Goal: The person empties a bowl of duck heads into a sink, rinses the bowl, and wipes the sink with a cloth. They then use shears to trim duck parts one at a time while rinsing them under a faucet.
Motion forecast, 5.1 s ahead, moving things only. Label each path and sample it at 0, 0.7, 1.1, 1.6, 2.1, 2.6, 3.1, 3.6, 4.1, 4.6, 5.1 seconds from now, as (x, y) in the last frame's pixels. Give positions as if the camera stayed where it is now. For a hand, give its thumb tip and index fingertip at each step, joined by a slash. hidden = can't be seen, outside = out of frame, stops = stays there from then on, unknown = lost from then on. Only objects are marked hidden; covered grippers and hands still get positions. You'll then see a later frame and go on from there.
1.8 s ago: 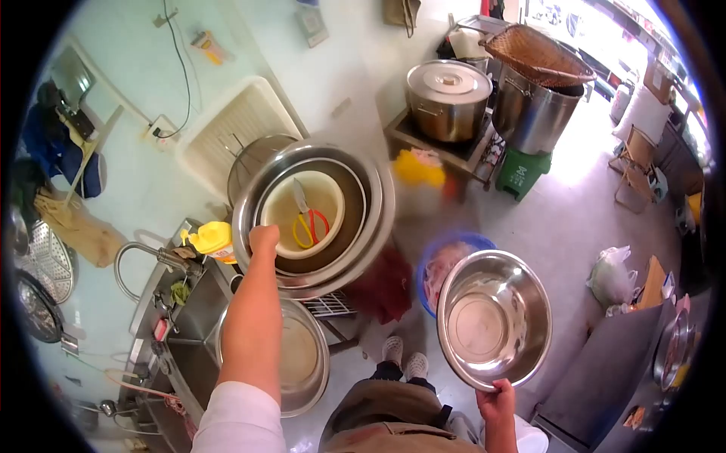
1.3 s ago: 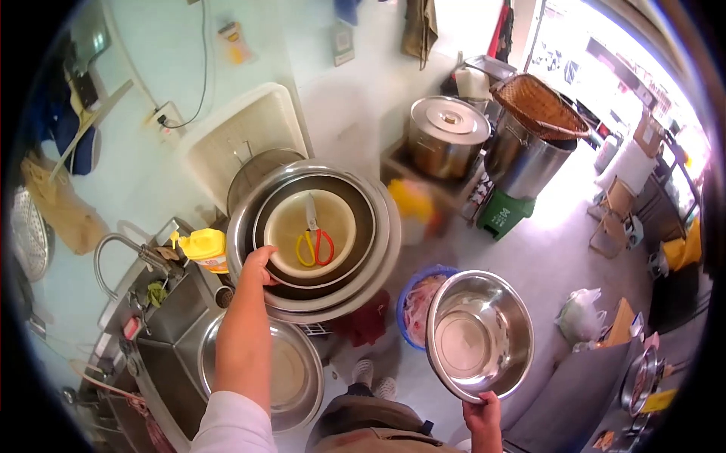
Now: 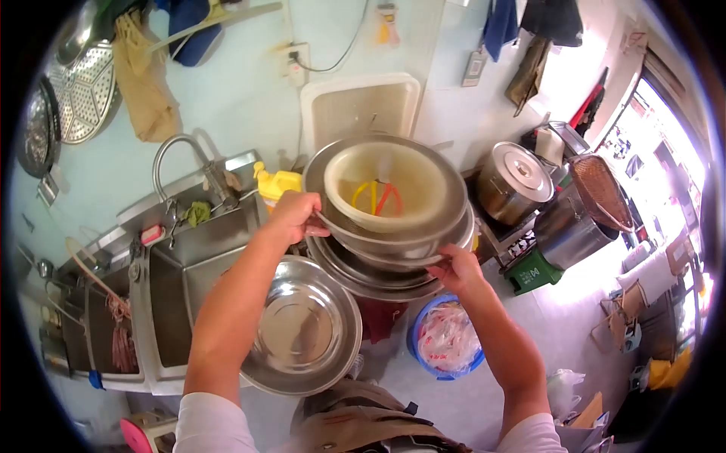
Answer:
steel bowl with nested cream colander and scissors: (385, 193) (390, 214) (388, 215) (388, 215) (388, 215) (388, 215) hidden hidden hidden hidden hidden
blue cloth: (96, 379) (96, 379) (96, 379) (96, 379) (96, 379) (96, 379) (96, 379) (96, 379) (95, 381) (75, 393) hidden
left hand: (319, 202)/(321, 203) (342, 222)/(334, 232) (226, 313)/(227, 326) (210, 426)/(213, 428) (165, 421)/(170, 422) outside outside outside (107, 434)/(112, 435) (79, 394)/(81, 395) unknown
right hand: (444, 248)/(437, 247) (456, 348)/(449, 348) (417, 380)/(414, 380) (356, 387)/(356, 386) (161, 388)/(164, 387) (134, 400)/(134, 392) (96, 390)/(101, 391) (92, 402)/(91, 396) (89, 383)/(89, 380) unknown

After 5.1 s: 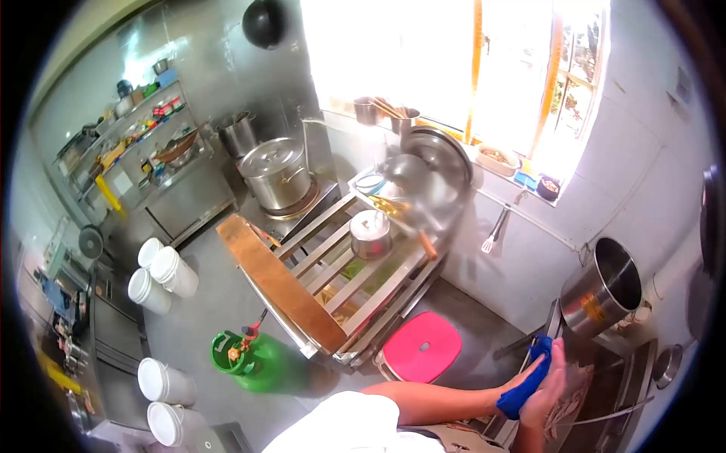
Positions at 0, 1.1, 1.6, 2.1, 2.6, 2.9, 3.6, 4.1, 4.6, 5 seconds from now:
blue cloth: (526, 381) (506, 421) outside (504, 450) (502, 448) (497, 450) (510, 450) outside stops
left hand: (546, 379)/(549, 358) (508, 426)/(521, 414) (449, 403)/(447, 399) (443, 383)/(437, 386) (441, 391)/(434, 392) (466, 394)/(459, 393) (520, 387)/(515, 387) (526, 425)/(523, 422) (500, 389)/(497, 386) (469, 310)/(459, 319)
right hand: (564, 373)/(562, 349) (488, 427)/(489, 417) outside outside (513, 451)/(519, 448) outside (523, 439)/(521, 444) outside outside (521, 452)/(526, 452)

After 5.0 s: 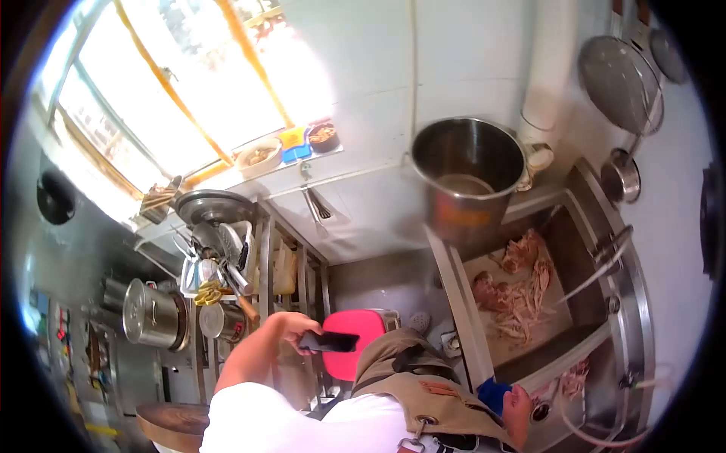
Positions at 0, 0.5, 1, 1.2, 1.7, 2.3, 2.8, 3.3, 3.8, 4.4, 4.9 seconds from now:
black smartphone: (330, 341) (253, 164) (257, 154) (259, 155) (258, 157) hidden hidden hidden hidden hidden hidden
left hand: (321, 332)/(323, 342) (240, 171)/(254, 161) (241, 159)/(252, 159) (237, 157)/(249, 159) (236, 175)/(250, 180) unknown
right hand: (508, 394)/(515, 386) (510, 342)/(517, 337) (503, 348)/(506, 342) (503, 342)/(507, 340) (515, 362)/(513, 361) unknown

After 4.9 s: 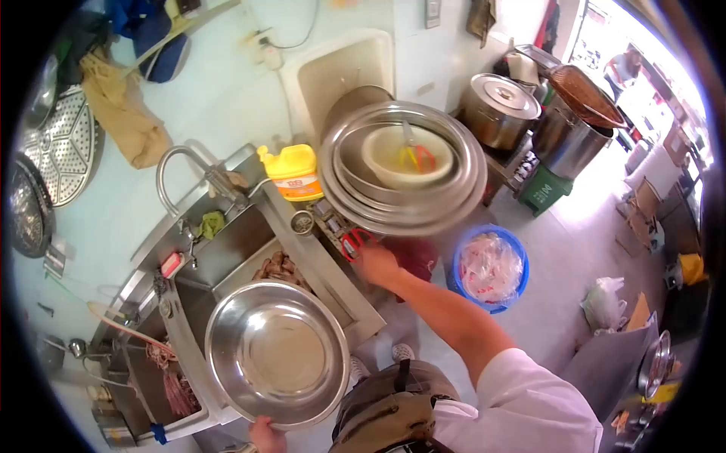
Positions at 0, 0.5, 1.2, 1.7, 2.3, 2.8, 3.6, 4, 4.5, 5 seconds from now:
large steel basin: (278, 353) (309, 327) (325, 281) (322, 272) stops
red-handled shears: (349, 242) (365, 259) (465, 344) (449, 333) (208, 442) (154, 423) (140, 432) (130, 423) (133, 423) (129, 417)
left hand: (276, 420)/(268, 413) (290, 386)/(290, 383) (319, 337)/(326, 336) (301, 363)/(312, 357) (228, 452)/(233, 451) outside (154, 436)/(147, 427) (149, 423)/(149, 420) (165, 398)/(167, 395) (162, 389)/(160, 384)
right hand: (359, 261)/(362, 253) (371, 265)/(379, 250) (464, 353)/(468, 341) (440, 346)/(431, 327) (221, 441)/(215, 430) (162, 425)/(166, 425) (144, 433)/(148, 430) (137, 430)/(137, 421) (135, 428)/(140, 423) (133, 422)/(137, 418)

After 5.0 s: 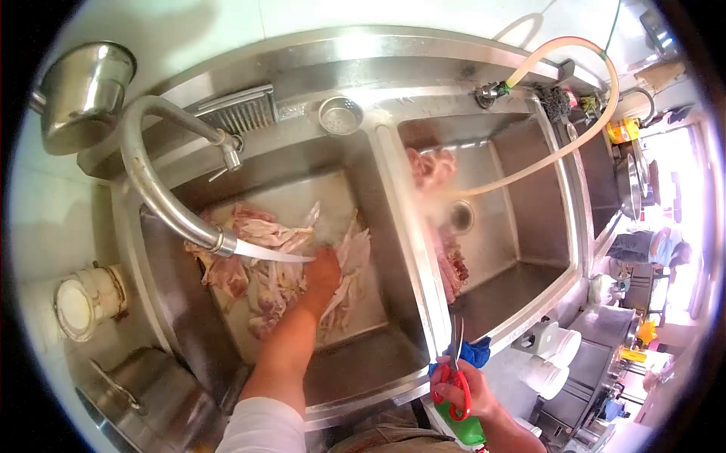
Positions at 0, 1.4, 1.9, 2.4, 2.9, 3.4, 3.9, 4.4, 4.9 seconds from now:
red-handled shears: (454, 374) (460, 361) (362, 343) (348, 359) (353, 364) (355, 356) (360, 312) (361, 303) (357, 333)
raw duck wing piece: hidden (305, 311) (304, 362) (287, 371) (291, 368) (296, 360) (307, 319) (310, 318) (313, 317)
left hand: (329, 260)/(324, 246) (314, 283)/(314, 271) (314, 337)/(313, 328) (296, 352)/(295, 331) (299, 358)/(308, 339) (303, 351)/(317, 328) (318, 312)/(314, 303) (335, 255)/(333, 247) (318, 306)/(324, 284)
right hand: (439, 389)/(438, 363) (449, 373)/(437, 353) (363, 356)/(351, 335) (345, 375)/(338, 360) (348, 371)/(347, 359) (353, 368)/(343, 349) (353, 311)/(347, 315) (355, 320)/(351, 319) (357, 337)/(346, 318)

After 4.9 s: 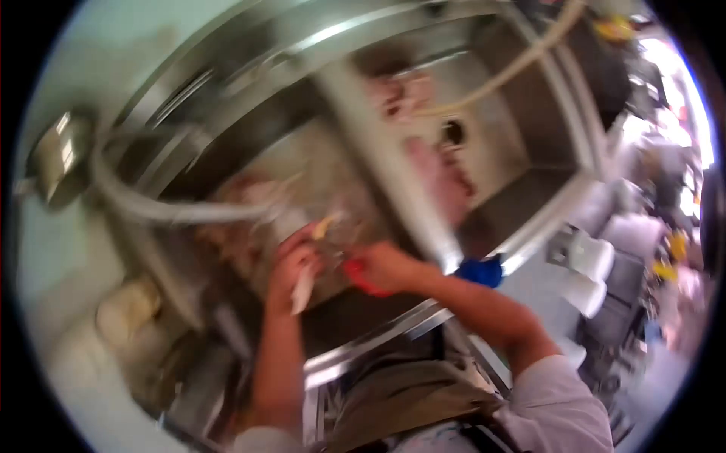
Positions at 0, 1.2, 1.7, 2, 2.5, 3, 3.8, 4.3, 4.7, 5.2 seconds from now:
red-handled shears: (354, 270) (367, 268) (370, 295) (380, 296) (381, 298) (379, 302) (387, 300) (389, 297) (391, 293) (366, 282)
raw duck wing piece: (309, 263) (315, 305) (327, 308) (340, 311) (341, 334) (341, 335) (332, 336) (338, 359) (336, 351) (338, 328)
left hand: (310, 251)/(313, 228) (311, 293)/(306, 255) (317, 287)/(325, 273) (333, 297)/(338, 280) (324, 305)/(333, 293) (327, 309)/(337, 299) (321, 299)/(331, 296) (316, 307)/(333, 311) (311, 302)/(328, 315) (330, 295)/(346, 295)
right hand: (354, 274)/(340, 257) (373, 279)/(359, 249) (385, 305)/(377, 267) (390, 303)/(387, 266) (387, 309)/(384, 271) (387, 308)/(384, 274) (402, 306)/(392, 273) (401, 300)/(389, 270) (391, 298)/(383, 263) (354, 301)/(343, 263)

